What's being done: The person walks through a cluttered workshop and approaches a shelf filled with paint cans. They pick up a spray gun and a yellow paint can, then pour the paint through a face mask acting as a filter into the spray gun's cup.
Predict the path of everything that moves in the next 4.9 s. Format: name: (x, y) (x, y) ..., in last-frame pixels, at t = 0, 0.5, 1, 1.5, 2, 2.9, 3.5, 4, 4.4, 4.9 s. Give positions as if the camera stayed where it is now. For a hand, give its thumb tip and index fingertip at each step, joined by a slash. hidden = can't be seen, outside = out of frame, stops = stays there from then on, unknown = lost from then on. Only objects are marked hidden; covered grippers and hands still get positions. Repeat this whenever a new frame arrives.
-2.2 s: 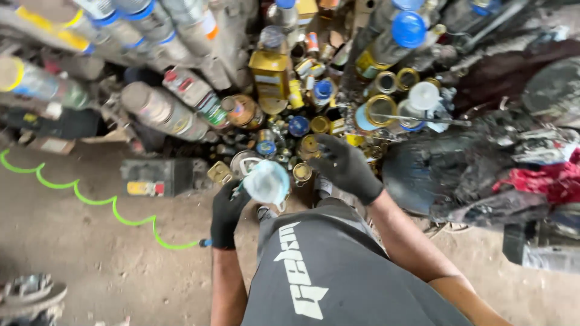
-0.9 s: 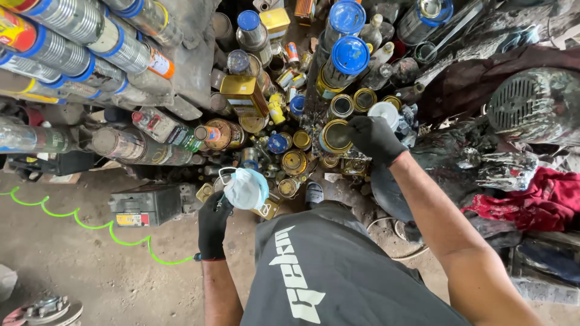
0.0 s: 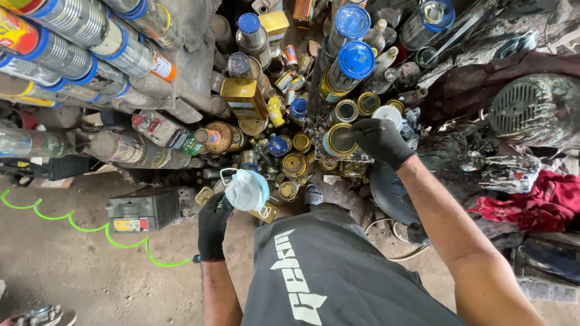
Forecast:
thin metal stirring stick: (353, 132) (356, 134) (357, 140) (358, 136) (357, 130) (395, 149) (369, 99) hidden hidden hidden
right hand: (356, 135)/(354, 132) (359, 134)/(360, 135) (362, 130)/(362, 129) (363, 133)/(362, 129) (362, 134)/(360, 132) (406, 151)/(400, 144) (361, 90)/(372, 82) (327, 159)/(350, 127) (332, 152)/(354, 124) (327, 162)/(359, 132)

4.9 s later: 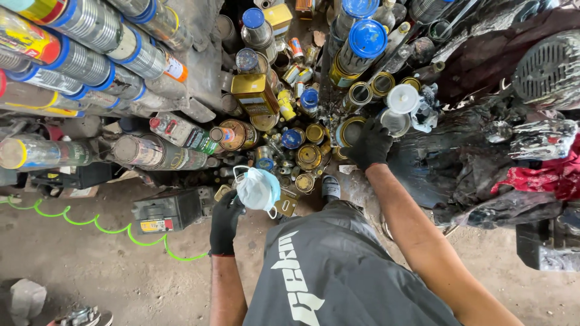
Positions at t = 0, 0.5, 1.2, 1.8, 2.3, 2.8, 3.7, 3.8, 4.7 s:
spray gun with green air hose: (234, 198) (237, 194) (240, 186) (233, 191) stops
light blue face mask: (257, 189) (260, 184) (265, 177) (259, 185) stops
open yellow paint can: (350, 133) (340, 139) (251, 198) (219, 224) (213, 227) (216, 227) (212, 234) stops
right hand: (342, 151)/(374, 118) (337, 149)/(358, 122) (293, 199)/(265, 152) (277, 215)/(251, 176) (273, 209)/(254, 183) (276, 213)/(257, 187) (277, 217)/(249, 182) (274, 215)/(251, 183) (278, 218)/(252, 191)

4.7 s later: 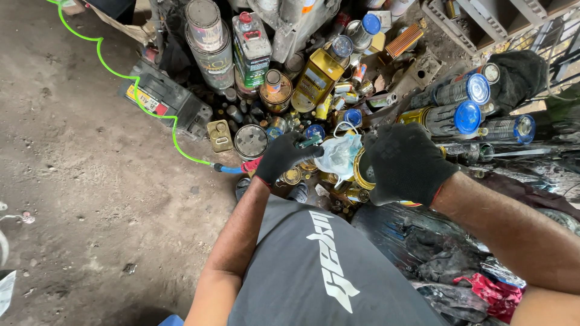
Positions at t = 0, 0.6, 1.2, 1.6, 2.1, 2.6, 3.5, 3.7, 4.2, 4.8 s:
open yellow paint can: (377, 170) (377, 171) (373, 170) (372, 171) (369, 170) (371, 174) (380, 179) (382, 180) (382, 181) (388, 182)
right hand: (378, 193)/(373, 155) (379, 193)/(375, 150) (379, 189)/(382, 162) (377, 189)/(383, 164) (373, 185)/(381, 163) (376, 190)/(383, 166) (380, 199)/(385, 168) (382, 200)/(385, 166) (380, 199)/(382, 166) (382, 198)/(382, 160)

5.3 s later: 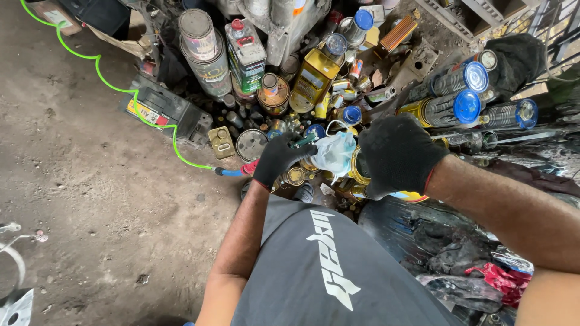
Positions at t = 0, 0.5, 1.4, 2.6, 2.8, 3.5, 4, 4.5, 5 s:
open yellow paint can: (382, 173) (383, 174) (384, 175) (385, 177) (385, 177) (387, 179) (389, 181) stops
right hand: (375, 190)/(375, 155) (376, 192)/(375, 155) (378, 193)/(377, 163) (377, 193)/(381, 161) (377, 194)/(382, 161) stops

